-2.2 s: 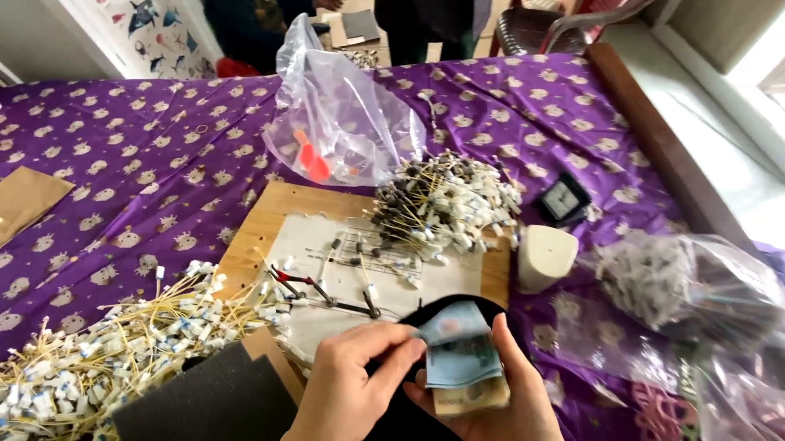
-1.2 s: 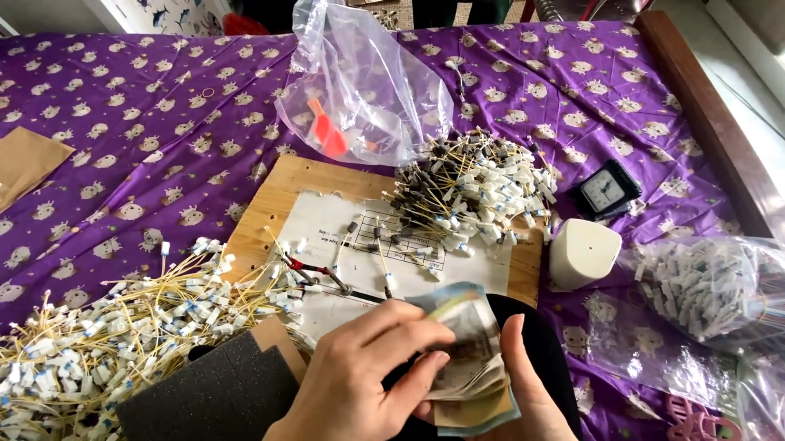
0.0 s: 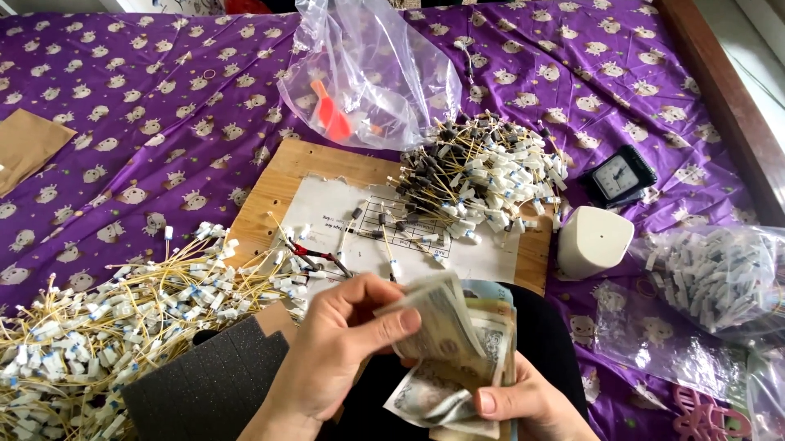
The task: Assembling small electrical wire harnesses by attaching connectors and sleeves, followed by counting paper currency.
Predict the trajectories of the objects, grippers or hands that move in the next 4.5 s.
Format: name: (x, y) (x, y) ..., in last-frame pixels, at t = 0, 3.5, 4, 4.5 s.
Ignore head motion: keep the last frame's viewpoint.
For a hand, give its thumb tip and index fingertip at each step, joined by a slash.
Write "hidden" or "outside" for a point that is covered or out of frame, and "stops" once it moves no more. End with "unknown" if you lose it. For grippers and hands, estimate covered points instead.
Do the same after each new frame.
stack of mixed banknotes: (478, 374) hidden hidden (483, 327)
few grey-beige banknotes: (434, 321) outside hidden hidden
pink banknotes: hidden outside outside (425, 367)
left hand: (413, 320)/(399, 321) outside outside (407, 300)/(432, 320)

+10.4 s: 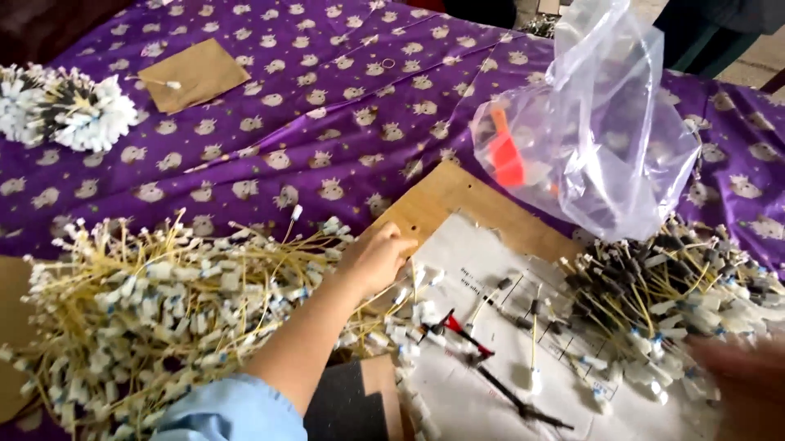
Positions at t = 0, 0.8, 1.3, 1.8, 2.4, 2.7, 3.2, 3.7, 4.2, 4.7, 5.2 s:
yellow wire with white connectors: hidden (464, 329) (468, 336) (473, 358) (470, 359) (471, 357) (471, 360) (469, 358) (469, 357) (473, 364) (466, 371)
left hand: (397, 259)/(413, 248) (460, 325)/(463, 326) (450, 314)/(458, 317) (336, 417)/(357, 373) (341, 399)/(367, 371) (343, 389)/(370, 376) (448, 366)/(440, 345) (453, 355)/(451, 352) (454, 354)/(452, 351) (462, 364)/(456, 403) (457, 367)/(463, 355)
right hand: outside/(726, 314) (476, 346)/(462, 333) (483, 346)/(472, 318) (482, 358)/(473, 341) (479, 359)/(476, 328) (479, 358)/(477, 328) (485, 360)/(472, 352) (486, 358)/(475, 350) (484, 359)/(475, 349) (490, 356)/(485, 354) (480, 375)/(473, 373)

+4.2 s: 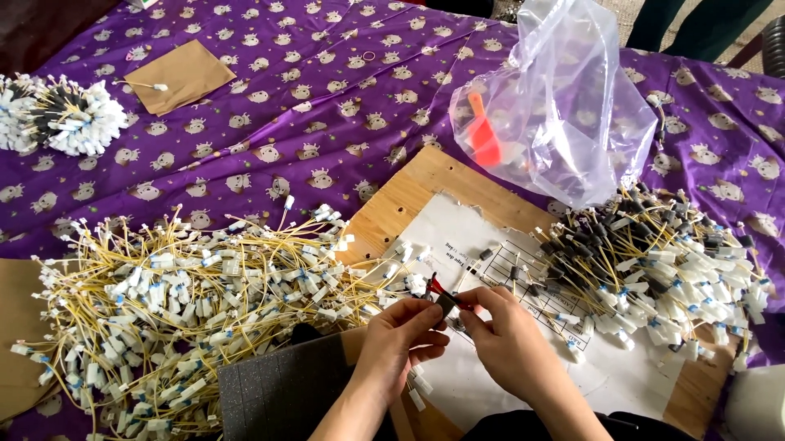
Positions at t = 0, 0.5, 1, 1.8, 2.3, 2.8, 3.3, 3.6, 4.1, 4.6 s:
yellow wire with white connectors: (450, 311) (452, 314) (443, 313) (444, 314) (442, 327) (450, 329) (522, 310) hidden hidden hidden
small dark foam piece: (444, 304) (447, 305) (439, 312) (431, 310) (435, 328) (439, 330) (521, 274) hidden hidden hidden
yellow wire with white connectors: hidden hidden hidden hidden hidden hidden hidden hidden (405, 275) (451, 282)
left hand: (437, 309)/(435, 308) (441, 312)/(439, 347) (434, 308)/(440, 301) (419, 312)/(433, 272) (430, 335)/(433, 285) (445, 346)/(450, 303) (391, 292)/(396, 291) (385, 274)/(385, 279) (384, 283)/(395, 283) (433, 265)/(438, 271)
right hand: (463, 311)/(456, 305) (466, 305)/(463, 304) (455, 316)/(449, 315) (450, 316)/(448, 321) (451, 324)/(449, 334) (451, 317)/(456, 337) (529, 285)/(537, 262) (504, 287)/(506, 257) (452, 297)/(449, 249) (480, 296)/(456, 284)

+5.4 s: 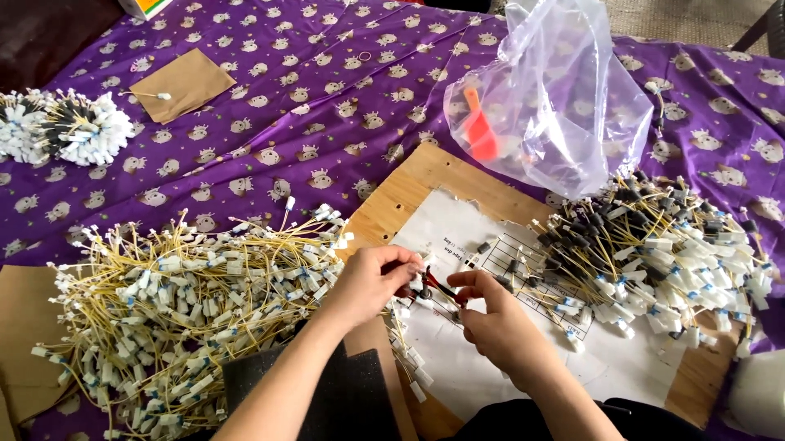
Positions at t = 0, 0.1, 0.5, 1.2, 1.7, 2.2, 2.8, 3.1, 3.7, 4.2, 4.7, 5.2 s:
yellow wire with white connectors: (439, 292) (445, 298) (440, 301) (440, 297) (443, 295) (447, 302) (444, 310) (445, 308) (440, 296) (439, 293) (441, 301) (464, 339)
small dark foam piece: hidden hidden hidden hidden hidden (431, 302) (436, 301) (439, 298) (428, 293) (429, 289) (428, 299) (437, 323)
left hand: (416, 272)/(422, 271) (386, 290)/(399, 289) (321, 373)/(338, 329) (317, 359)/(339, 331) (327, 358)/(324, 333) (429, 308)/(429, 308) (438, 290)/(437, 301) (450, 294)/(440, 330) (410, 265)/(439, 287) (424, 288)/(426, 263) (415, 287)/(435, 264) (434, 332)/(452, 300)
right hand: (473, 319)/(447, 287) (474, 319)/(444, 292) (460, 307)/(441, 298) (457, 305)/(440, 296) (457, 305)/(445, 300) (454, 304)/(446, 297) (455, 304)/(445, 300) (459, 308)/(448, 303) (447, 301)/(447, 302) (448, 300)/(447, 304) (445, 306)/(444, 314) (446, 328)/(438, 328)

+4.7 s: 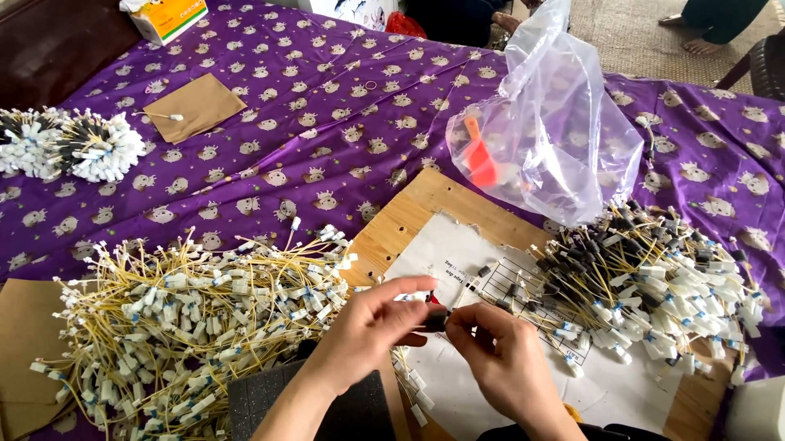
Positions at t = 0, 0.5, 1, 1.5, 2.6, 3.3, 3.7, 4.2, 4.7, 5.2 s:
yellow wire with white connectors: (446, 323) (469, 361) (443, 328) hidden hidden hidden hidden hidden hidden hidden
small dark foam piece: (434, 321) (443, 345) hidden hidden hidden hidden hidden hidden hidden hidden
small dark foam piece: hidden hidden hidden hidden hidden hidden (313, 376) (435, 320) stops
left hand: (424, 309)/(442, 287) (441, 354)/(459, 323) (429, 336)/(442, 324) (389, 375)/(397, 376) (336, 361)/(355, 335) (314, 389)/(323, 359) (324, 387)/(316, 354) (435, 326)/(426, 336) (441, 320)/(432, 333) (445, 310)/(434, 331)
right hand: (450, 328)/(449, 336) (451, 350)/(442, 350) (443, 331)/(440, 332) (506, 306)/(507, 275) (460, 330)/(456, 314) (459, 330)/(454, 318) (460, 329)/(456, 319) (458, 326)/(453, 327) stops

